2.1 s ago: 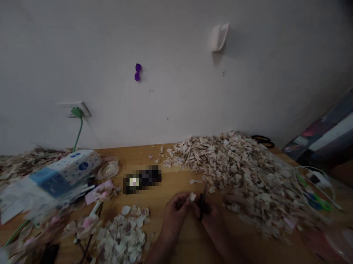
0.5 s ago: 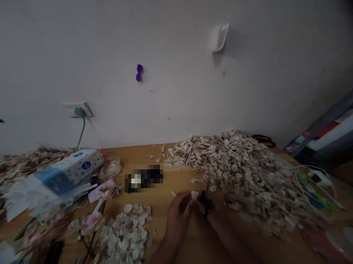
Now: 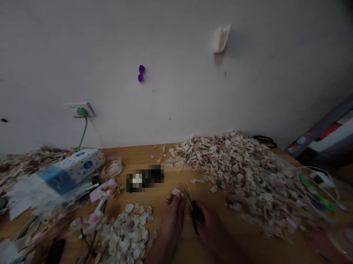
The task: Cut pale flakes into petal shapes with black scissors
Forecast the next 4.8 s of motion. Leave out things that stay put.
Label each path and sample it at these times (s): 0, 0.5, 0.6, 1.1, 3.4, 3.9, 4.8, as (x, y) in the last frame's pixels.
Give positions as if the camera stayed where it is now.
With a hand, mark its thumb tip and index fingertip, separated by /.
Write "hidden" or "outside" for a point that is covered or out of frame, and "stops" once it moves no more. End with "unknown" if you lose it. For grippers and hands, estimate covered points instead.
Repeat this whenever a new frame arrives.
left hand: (180, 193)/(178, 193) (180, 195)/(177, 195) (182, 195)/(178, 194) (183, 194)/(180, 194) (185, 195)/(185, 197) stops

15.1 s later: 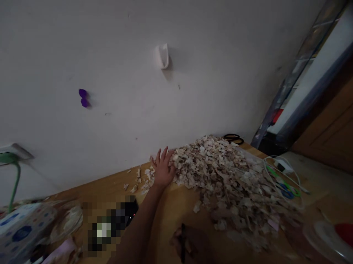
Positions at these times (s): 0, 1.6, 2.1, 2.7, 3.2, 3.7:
black scissors: hidden hidden hidden (183, 224) (179, 232) (178, 233)
pale flake: hidden hidden hidden (168, 225) (168, 242) (159, 236)
left hand: (173, 164)/(174, 151) (179, 151)/(177, 148) (195, 164)/(197, 165) (170, 224)/(170, 232) (164, 239)/(173, 243) (158, 237)/(161, 242)

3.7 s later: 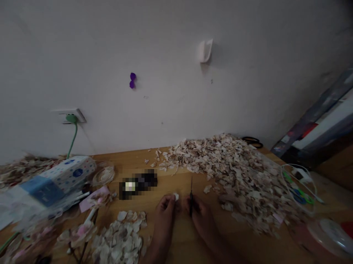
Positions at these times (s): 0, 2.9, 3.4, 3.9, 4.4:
black scissors: (191, 199) (185, 212) stops
right hand: (187, 203)/(186, 208) (183, 218)/(181, 216) stops

